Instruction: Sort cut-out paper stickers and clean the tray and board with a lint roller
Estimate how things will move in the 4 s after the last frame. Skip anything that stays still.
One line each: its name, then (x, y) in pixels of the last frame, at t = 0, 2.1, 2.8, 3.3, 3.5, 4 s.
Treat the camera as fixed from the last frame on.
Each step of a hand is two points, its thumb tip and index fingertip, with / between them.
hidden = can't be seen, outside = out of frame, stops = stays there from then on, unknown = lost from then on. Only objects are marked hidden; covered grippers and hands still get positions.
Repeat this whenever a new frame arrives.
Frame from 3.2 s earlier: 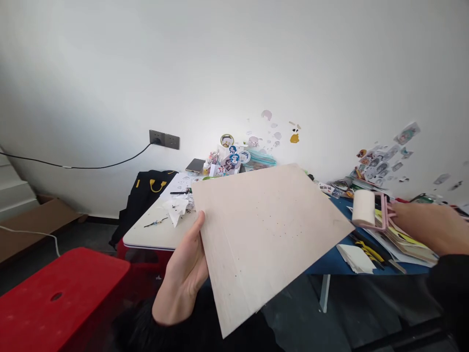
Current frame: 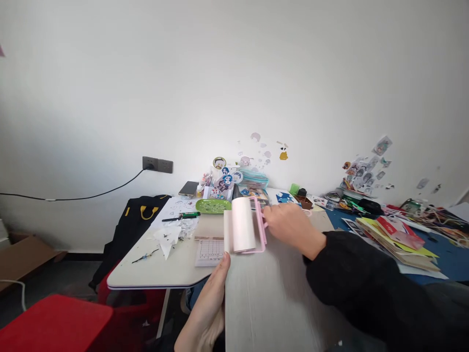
light wooden board: (275, 288) (288, 259) (283, 259) (273, 249) stops
pink lint roller: (248, 225) (307, 164) (245, 194) (308, 202) (257, 243) (266, 231)
left hand: (232, 256)/(237, 253) (252, 256)/(258, 266) (252, 259)/(259, 269) (236, 246)/(242, 252) (235, 250)/(242, 260) (239, 249)/(244, 262)
right hand: (275, 213)/(274, 219) (315, 170)/(317, 176) (264, 188)/(264, 190) (321, 208)/(319, 216) (281, 226)/(281, 232) (286, 222)/(286, 225)

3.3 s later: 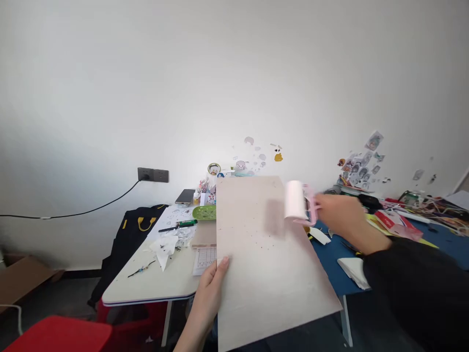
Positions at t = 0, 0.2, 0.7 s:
pink lint roller: (300, 202) (252, 248) (260, 234)
left hand: (229, 252)/(237, 258) (227, 257)/(237, 266) (231, 256)/(238, 268)
right hand: (312, 207)/(312, 216) (274, 229)/(275, 234) (279, 224)/(280, 227)

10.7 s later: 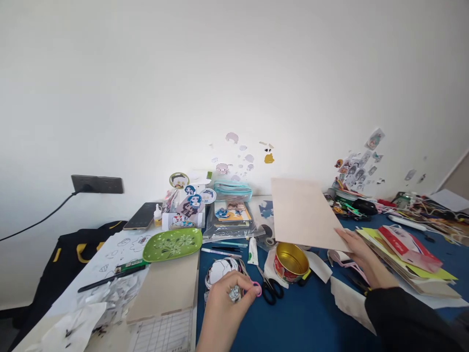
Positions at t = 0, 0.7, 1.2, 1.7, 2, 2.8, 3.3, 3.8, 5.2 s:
light wooden board: hidden (292, 213) (293, 214) (289, 220) (289, 222) (279, 225) (279, 225) (276, 227) (277, 219)
small gold pot: (291, 262) (292, 258) (293, 259) (300, 271) (302, 274) (299, 273) (298, 272) (303, 288) (303, 276)
left hand: (258, 281)/(252, 298) (280, 255)/(281, 264) (279, 262)/(286, 270) (281, 271)/(287, 281) (283, 274)/(287, 283) (280, 273)/(285, 282) (280, 272)/(284, 282) (282, 285)/(288, 296) unknown

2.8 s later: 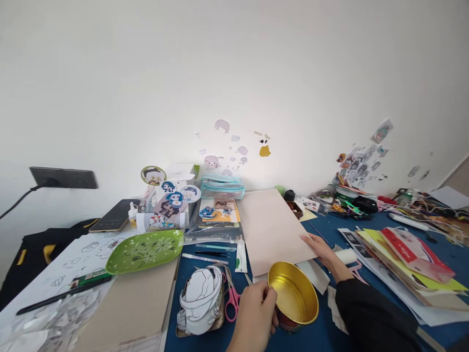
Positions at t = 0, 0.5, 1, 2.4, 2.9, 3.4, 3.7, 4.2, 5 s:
small gold pot: (292, 293) (291, 292) (296, 312) (297, 292) (297, 292) (297, 292) (297, 292) hidden hidden
left hand: (270, 291)/(275, 304) (270, 290)/(274, 303) (272, 306)/(277, 322) unknown

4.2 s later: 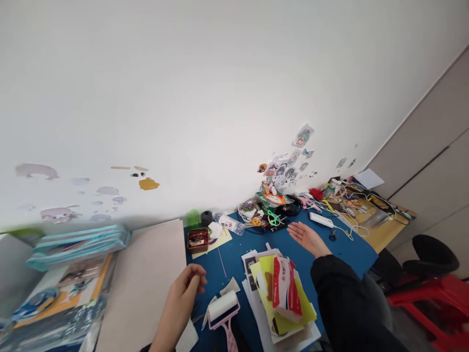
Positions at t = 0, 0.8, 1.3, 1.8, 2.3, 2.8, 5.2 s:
round tub with white lid: hidden hidden hidden (277, 208) (277, 211) (270, 222) outside
stack of colorful paper cut-outs: (273, 196) (276, 197) (278, 193) (282, 190) (285, 190) (284, 194) (236, 261)
green plastic scissors: (274, 219) (274, 219) (274, 219) (280, 223) (291, 228) (294, 233) hidden
left hand: (202, 278)/(206, 278) (276, 210)/(274, 204) unknown
right hand: (298, 224)/(293, 224) (281, 203)/(282, 203) (280, 201)/(282, 201) (284, 201)/(287, 202) (287, 203)/(288, 203) (284, 209)/(287, 210) unknown

